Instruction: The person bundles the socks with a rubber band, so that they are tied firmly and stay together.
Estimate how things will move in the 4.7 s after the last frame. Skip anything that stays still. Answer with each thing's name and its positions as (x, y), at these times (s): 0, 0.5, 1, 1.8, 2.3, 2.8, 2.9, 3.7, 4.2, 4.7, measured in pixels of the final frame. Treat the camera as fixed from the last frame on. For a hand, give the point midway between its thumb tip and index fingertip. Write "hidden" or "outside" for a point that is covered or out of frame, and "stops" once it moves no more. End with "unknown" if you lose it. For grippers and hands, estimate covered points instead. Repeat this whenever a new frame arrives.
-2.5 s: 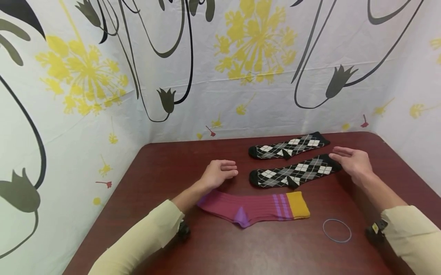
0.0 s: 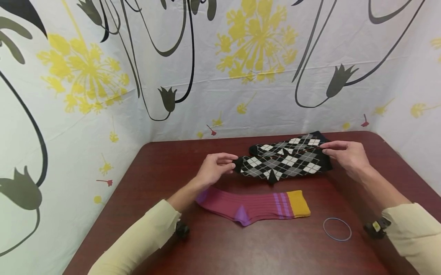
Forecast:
black argyle sock: (282, 166) (270, 166) (262, 168) (255, 182) (256, 193) (255, 199) stops
left hand: (243, 163) (228, 162) (217, 164) (208, 174) (209, 184) (210, 191) (210, 192) stops
right hand: (327, 149) (317, 149) (314, 154) (312, 169) (312, 179) (309, 184) (309, 184) (304, 189) stops

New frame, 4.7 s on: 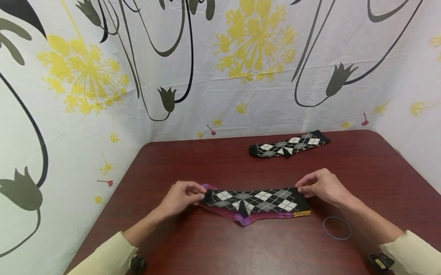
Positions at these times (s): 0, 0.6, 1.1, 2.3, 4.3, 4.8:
left hand: (211, 195) (211, 197) (211, 197) (214, 166) (258, 151) (258, 152)
right hand: (304, 190) (304, 191) (304, 191) (310, 166) unknown

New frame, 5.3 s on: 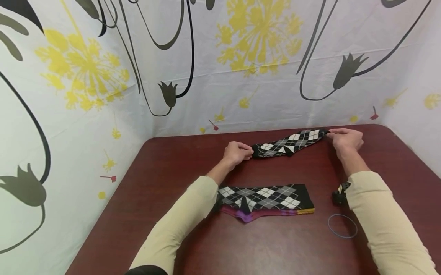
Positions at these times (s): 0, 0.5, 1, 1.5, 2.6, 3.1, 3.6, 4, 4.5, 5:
black argyle sock: (290, 144) (287, 149) (281, 153) (280, 158) (280, 164) (279, 165) (275, 161) (273, 160) (268, 169) (265, 185)
left hand: (258, 151) (252, 154) (247, 159) (245, 162) (241, 164) (238, 161) (231, 158) (226, 157) (218, 166) (215, 181)

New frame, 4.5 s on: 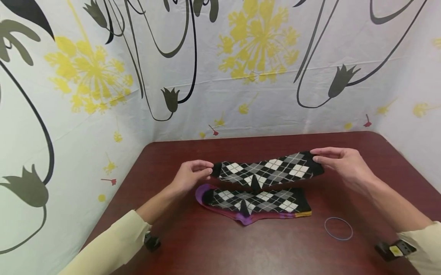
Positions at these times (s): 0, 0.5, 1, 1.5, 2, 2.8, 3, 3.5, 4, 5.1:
black argyle sock: (267, 172) (263, 188) (261, 196) (258, 199) stops
left hand: (219, 169) (215, 183) (212, 190) (210, 193) (210, 194) (208, 192) (208, 193) (209, 193) (211, 195) (207, 190)
right hand: (317, 155) (313, 168) (309, 175) (306, 181) (306, 186) (305, 189) (305, 190) (304, 192) stops

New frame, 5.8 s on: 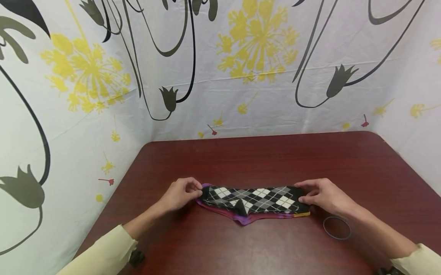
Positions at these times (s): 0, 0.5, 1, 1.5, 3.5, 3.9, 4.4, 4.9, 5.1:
black argyle sock: (255, 199) (257, 198) (257, 198) (257, 198) (247, 195) stops
pink sock with yellow cuff: (254, 217) (254, 217) (254, 217) (254, 217) (285, 216) (285, 216) (285, 213) (285, 210) (286, 209)
blue rubber band: (337, 228) (337, 228) (337, 228) (337, 228) (333, 228) (323, 220) (323, 201) stops
left hand: (207, 191) (223, 174) (252, 174) (279, 192) (290, 210) (290, 208) (288, 205) stops
right hand: (302, 194) (307, 187) (319, 191) (324, 209) (331, 222) (324, 211) (321, 191) (325, 193) (321, 193)

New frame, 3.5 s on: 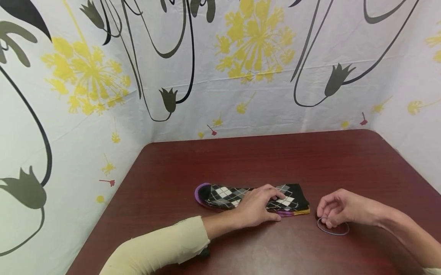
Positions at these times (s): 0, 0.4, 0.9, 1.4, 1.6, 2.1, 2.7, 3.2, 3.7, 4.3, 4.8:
pink sock with yellow cuff: (285, 214) (285, 214) (285, 211) (285, 208) (285, 207) (284, 202) (282, 203) (280, 192) (282, 194) (285, 201) (280, 199)
blue rubber band: (333, 225) (323, 217) (322, 199) (322, 198) (322, 198) (315, 201) (311, 194) (306, 192) (298, 189) (293, 187) (289, 187)
left hand: (290, 208) (289, 206) (288, 204) (288, 201) (288, 201) (286, 197) (292, 198) (288, 188) (291, 187) (295, 194) (285, 191)
right hand: (330, 220) (324, 208) (321, 189) (324, 191) (320, 191) (312, 190) (310, 184) (308, 184) (301, 180) (293, 176) (289, 181)

